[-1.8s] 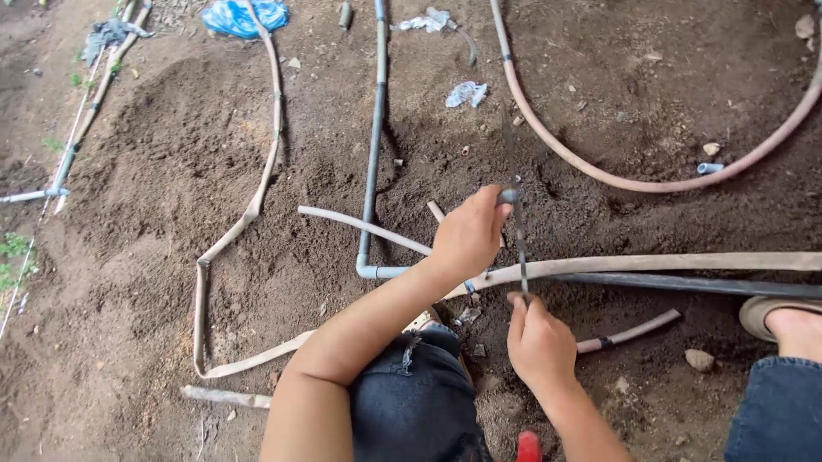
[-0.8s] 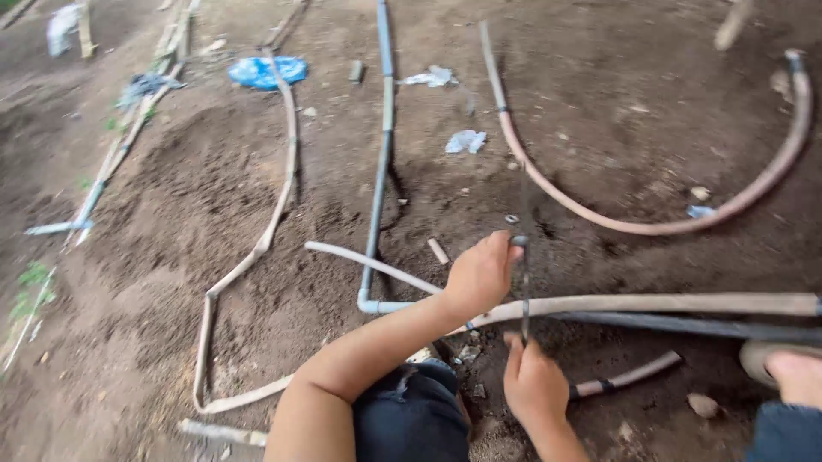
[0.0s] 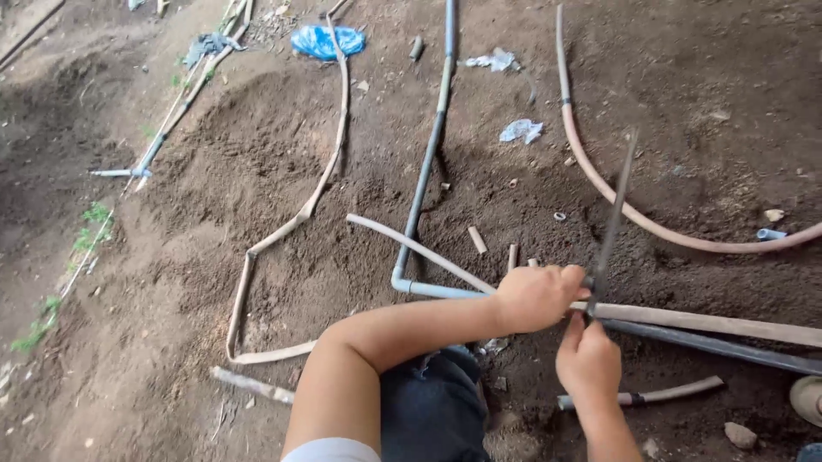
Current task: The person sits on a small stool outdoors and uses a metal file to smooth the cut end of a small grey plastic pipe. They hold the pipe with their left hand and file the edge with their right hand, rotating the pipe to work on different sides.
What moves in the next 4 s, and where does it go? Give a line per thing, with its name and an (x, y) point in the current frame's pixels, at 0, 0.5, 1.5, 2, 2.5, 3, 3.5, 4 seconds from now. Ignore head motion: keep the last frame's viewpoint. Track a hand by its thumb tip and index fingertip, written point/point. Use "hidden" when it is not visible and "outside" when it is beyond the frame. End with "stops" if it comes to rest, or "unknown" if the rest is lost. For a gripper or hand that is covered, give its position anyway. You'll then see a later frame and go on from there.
small grey plastic pipe piece: (587, 281) (576, 292) (573, 301) (571, 305) (573, 307) (576, 308) (575, 298) (573, 306)
long flat metal file blade: (613, 225) (602, 241) (618, 250) (610, 245) (617, 246) (616, 244) (612, 233) (620, 246)
left hand: (587, 292)/(564, 283) (575, 297)/(554, 288) (579, 316)/(561, 305) (576, 312)/(576, 288) (572, 318)/(561, 306) (571, 319)/(562, 309) (570, 311)/(563, 304) (576, 314)/(558, 302)
right hand: (574, 322)/(575, 335) (556, 332)/(557, 342) (568, 332)/(565, 343) (563, 327)/(558, 345) (570, 328)/(570, 345) (572, 323)/(576, 346) (573, 312)/(577, 333) (571, 325)/(570, 346)

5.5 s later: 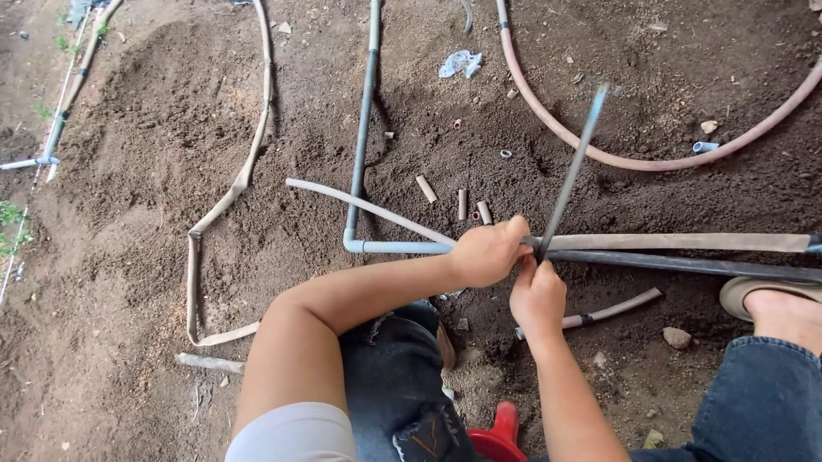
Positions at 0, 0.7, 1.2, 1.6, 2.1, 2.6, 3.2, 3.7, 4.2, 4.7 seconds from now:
small grey plastic pipe piece: (528, 240) (525, 166) (519, 175) (514, 172) (504, 169) (514, 175) (490, 159) (478, 158) (501, 169) (521, 189)
long flat metal file blade: (573, 173) (585, 164) (545, 162) (536, 165) (524, 178) (532, 118) (502, 197) (497, 249) (555, 158) (548, 155)
left hand: (528, 245)/(518, 239) (525, 178)/(520, 158) (523, 187)/(517, 167) (515, 184)/(510, 165) (504, 182)/(493, 165) (512, 185)/(508, 172) (486, 170)/(477, 157) (477, 172)/(466, 158) (499, 180)/(488, 161) (520, 201)/(515, 179)
right hand: (522, 260)/(519, 276) (544, 281)/(526, 269) (527, 276)/(512, 276) (521, 276)/(504, 278) (511, 287)/(504, 286) (510, 231)/(507, 254) (485, 302)/(478, 302) (492, 333)/(487, 328) (525, 284)/(515, 273) (526, 276)/(509, 275)

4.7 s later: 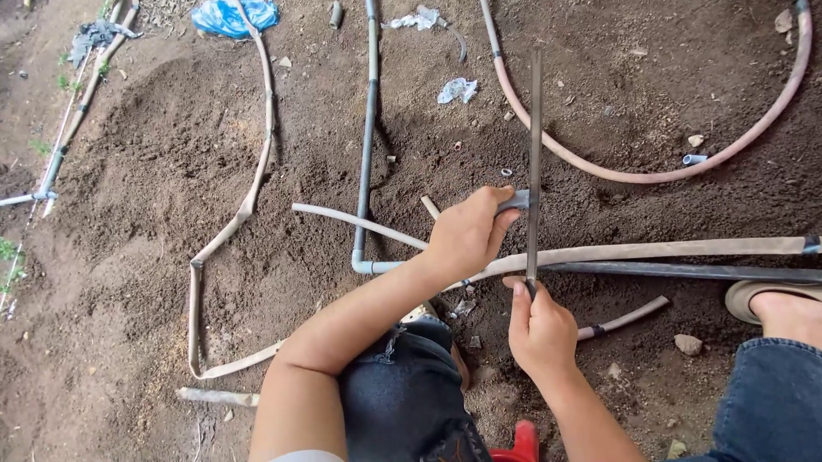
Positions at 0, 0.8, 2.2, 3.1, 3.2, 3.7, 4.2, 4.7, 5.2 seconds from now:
small grey plastic pipe piece: (512, 201) (514, 202) (493, 190) (503, 201) (536, 237) (532, 222) (480, 175) (493, 185) (484, 190)
long flat metal file blade: (534, 169) (537, 187) (507, 218) (515, 213) (571, 152) (562, 137) (532, 271) stops
left hand: (513, 213)/(506, 193) (516, 213)/(506, 191) (491, 200)/(486, 186) (501, 211)/(491, 197) (536, 251)/(524, 230) (529, 228)/(527, 219) (479, 187)/(469, 167) (497, 198)/(487, 172) (497, 198)/(502, 183)
right hand: (523, 284)/(507, 285) (517, 299)/(513, 292) (501, 295)/(490, 303) (502, 312)/(494, 313) (529, 273)/(526, 286) (531, 257)/(520, 270) (523, 350)/(516, 346) (519, 349)/(509, 343) (519, 352)/(507, 347)

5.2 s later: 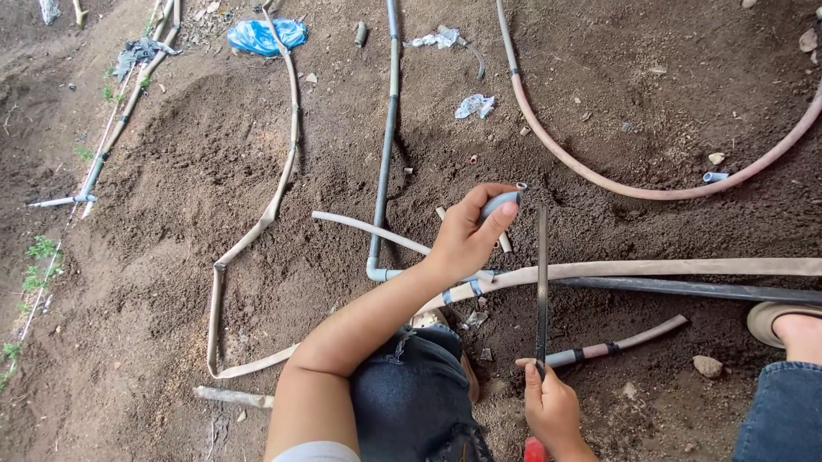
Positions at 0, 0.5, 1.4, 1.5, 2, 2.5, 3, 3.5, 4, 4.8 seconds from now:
small grey plastic pipe piece: (500, 203) (512, 207) (525, 217) (535, 224) (544, 235) (548, 238) (522, 196) (478, 181) (534, 230) (542, 225)
long flat metal file blade: (542, 289) (574, 166) (544, 179) (553, 173) (577, 161) (587, 165) (533, 189) (493, 234) (559, 166) (566, 132)
left hand: (512, 210)/(517, 196) (518, 221)/(527, 189) (532, 232)/(526, 206) (539, 237)/(534, 215) (545, 242)/(539, 226) (548, 246)/(541, 234) (527, 206)/(517, 194) (480, 187)/(472, 181) (532, 238)/(526, 226) (533, 234)/(525, 220)
right hand: (530, 368)/(519, 362) (545, 294)/(532, 283) (541, 281)/(541, 294) (542, 274)/(539, 295) (546, 269)/(534, 277) (547, 270)/(539, 285) (516, 286)/(504, 295) (486, 309)/(481, 318) (529, 268)/(518, 294) (527, 254)/(523, 259)

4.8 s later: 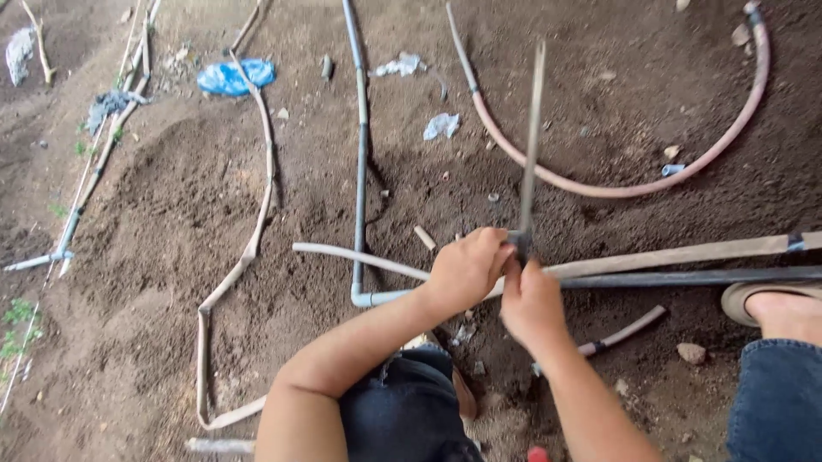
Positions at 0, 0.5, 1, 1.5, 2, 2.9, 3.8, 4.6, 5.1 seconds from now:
small grey plastic pipe piece: (515, 239) (507, 234) (510, 240) (529, 270) (459, 193) (486, 228) (499, 230) (520, 252) (532, 265)
long flat metal file blade: (530, 150) (521, 152) (527, 151) (564, 195) (511, 250) (514, 169) (508, 145) (563, 208) (573, 200)
left hand: (508, 248)/(499, 235) (504, 245)/(496, 233) (508, 250)/(500, 239) (524, 275)/(512, 267) (460, 203)/(453, 185) (492, 236)/(483, 215) (496, 241)/(492, 229) (529, 263)/(514, 256) (535, 272)/(521, 260)
right hand: (506, 267)/(504, 272) (504, 254)/(494, 274) (504, 260)/(498, 271) (526, 281)/(514, 299) (499, 331)/(487, 335) (512, 296)/(509, 277) (506, 256)/(506, 271) (518, 305)/(520, 295) (524, 297)/(526, 286)

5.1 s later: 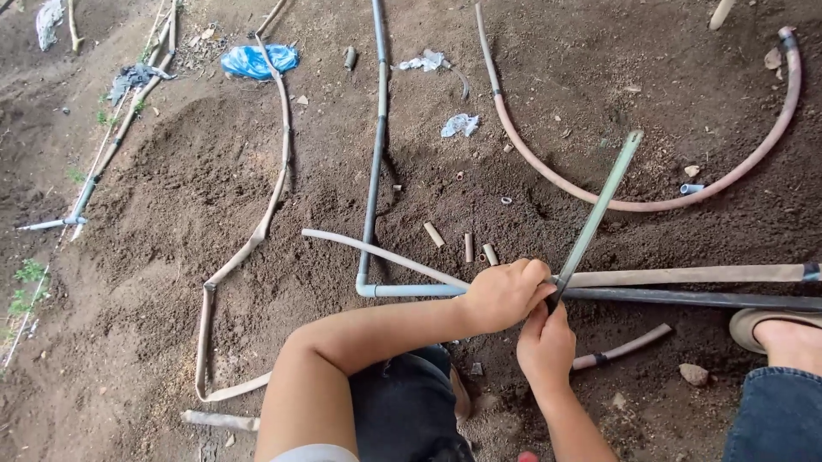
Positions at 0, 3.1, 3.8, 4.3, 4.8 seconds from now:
small grey plastic pipe piece: (550, 280) (570, 372) (579, 381) (552, 279) (534, 263)
long flat metal file blade: (595, 218) hidden hidden (556, 301) (589, 235)
left hand: (552, 287)/(539, 274) (568, 394)/(578, 383) (574, 392)/(590, 390) (555, 295)/(556, 280) (545, 271)/(539, 258)

